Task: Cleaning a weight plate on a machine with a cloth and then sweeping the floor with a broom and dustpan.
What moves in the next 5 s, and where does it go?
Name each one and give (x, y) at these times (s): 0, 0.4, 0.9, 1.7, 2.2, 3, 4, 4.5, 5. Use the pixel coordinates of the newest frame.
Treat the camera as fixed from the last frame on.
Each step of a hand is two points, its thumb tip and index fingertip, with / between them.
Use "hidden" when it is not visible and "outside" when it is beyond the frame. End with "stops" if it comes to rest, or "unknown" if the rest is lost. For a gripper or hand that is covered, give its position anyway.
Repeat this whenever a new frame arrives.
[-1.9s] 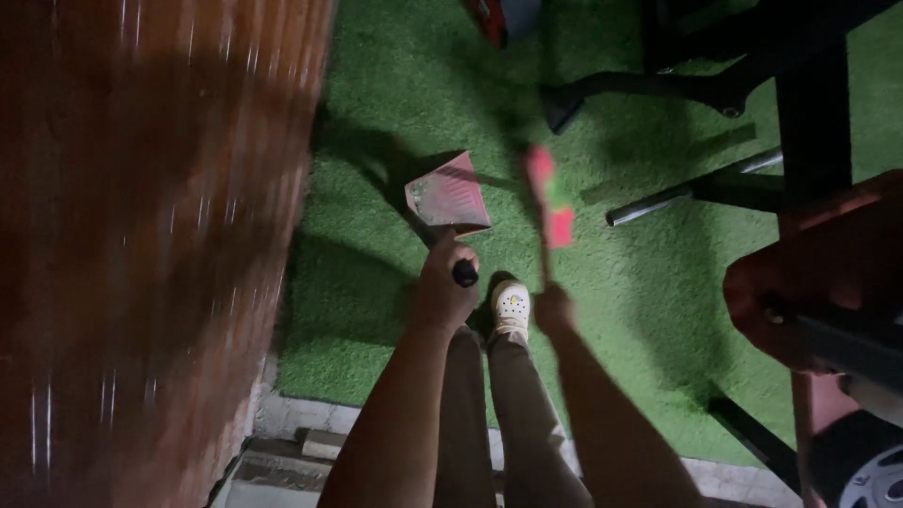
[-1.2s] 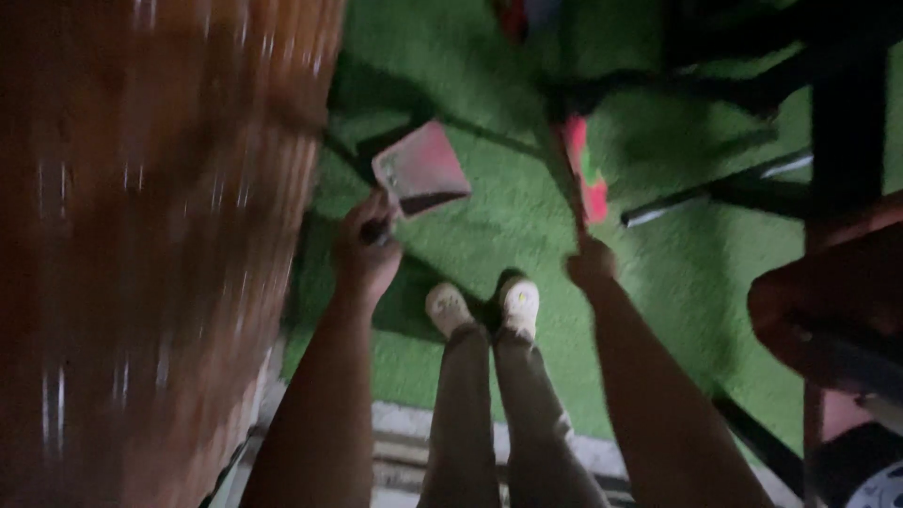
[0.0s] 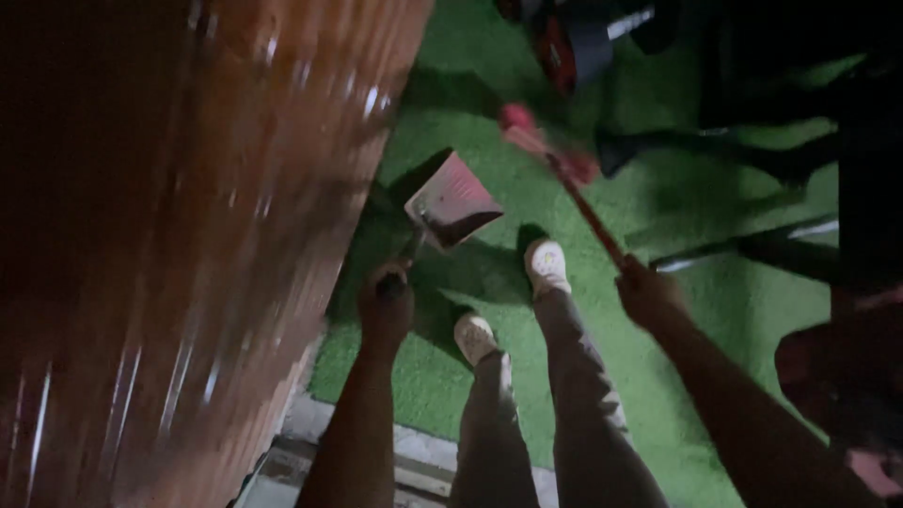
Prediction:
pink broom with red handle: (550, 150) (472, 182) (542, 132) (480, 137) (501, 113) (462, 138) (491, 152) (392, 321) (457, 188)
pink dustpan with long black handle: (451, 203) (440, 205) (447, 193) (446, 193) (438, 203) (416, 250) (394, 303) (369, 371) (366, 382)
left hand: (407, 285)/(407, 270) (422, 260)/(420, 253) (436, 265)/(431, 245) (444, 261)/(437, 232) (449, 244)/(441, 222) (473, 294)/(457, 276) (414, 442)/(405, 440) (405, 438)/(392, 427) (405, 442)/(391, 438)
right hand: (619, 280)/(625, 257) (535, 270)/(540, 269) (591, 241)/(591, 218) (557, 219)/(547, 194) (561, 194)/(548, 170) (520, 223)/(518, 207) (623, 202)/(622, 197) (500, 337)/(476, 319) (524, 239)/(506, 231)

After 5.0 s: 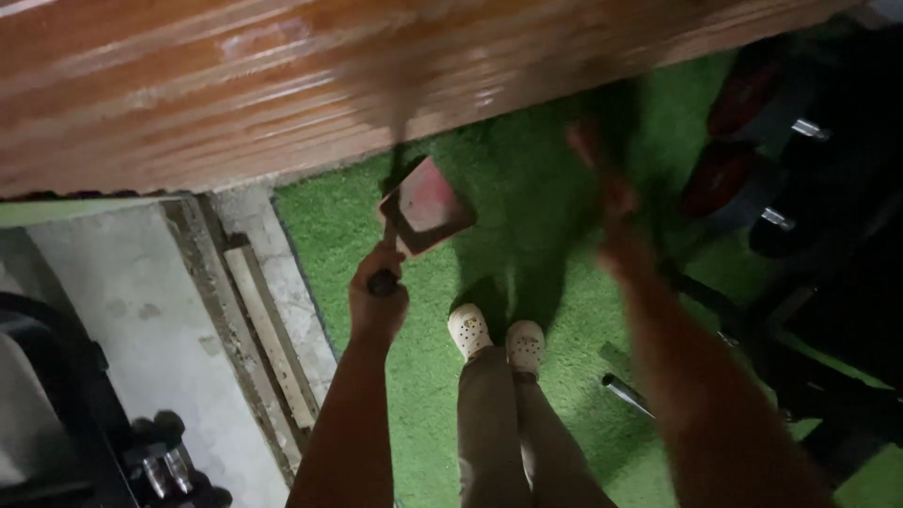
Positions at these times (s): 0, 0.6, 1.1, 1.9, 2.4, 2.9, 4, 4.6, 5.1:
pink broom with red handle: (602, 169) (548, 209) (430, 262) (390, 247) (612, 177) (433, 180) (551, 193) (471, 248) (618, 329)
pink dustpan with long black handle: (425, 209) (410, 225) (374, 286) (349, 283) (382, 210) (389, 202) (358, 264) (385, 294) (491, 343)
left hand: (394, 286)/(397, 269) (340, 333)/(340, 315) (336, 369)/(341, 356) (317, 357)/(321, 336) (345, 284)/(350, 264) (375, 243)/(377, 237) (301, 352)/(303, 342) (315, 391)/(319, 392) (419, 416)/(438, 400)
right hand: (602, 254)/(592, 236) (646, 337)/(638, 323) (467, 371)/(473, 360) (459, 364)/(457, 349) (625, 257)/(631, 252) (539, 295)/(528, 269) (560, 265)/(571, 263) (554, 412)/(550, 393) (569, 403)/(580, 395)

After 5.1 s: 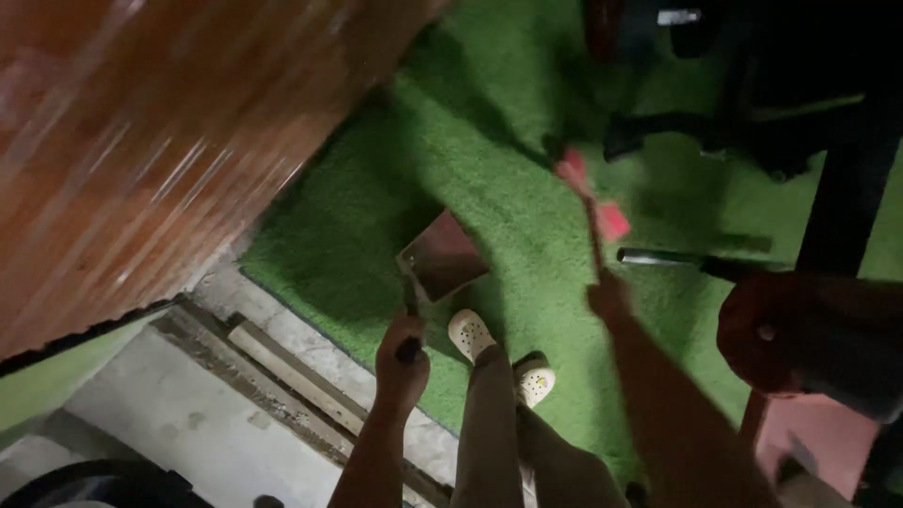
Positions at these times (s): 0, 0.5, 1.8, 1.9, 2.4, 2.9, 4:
pink broom with red handle: (591, 196) (543, 169) (528, 318) (582, 365) outside outside outside
pink dustpan with long black handle: (442, 257) (459, 262) (488, 302) (510, 316) outside outside outside
left hand: (413, 356)/(418, 332) (422, 336)/(426, 320) (433, 355)/(418, 337) (446, 375)/(432, 367) outside outside outside
right hand: (586, 290)/(594, 277) (597, 273)/(594, 262) (563, 480)/(563, 457) outside/(583, 497) outside outside outside

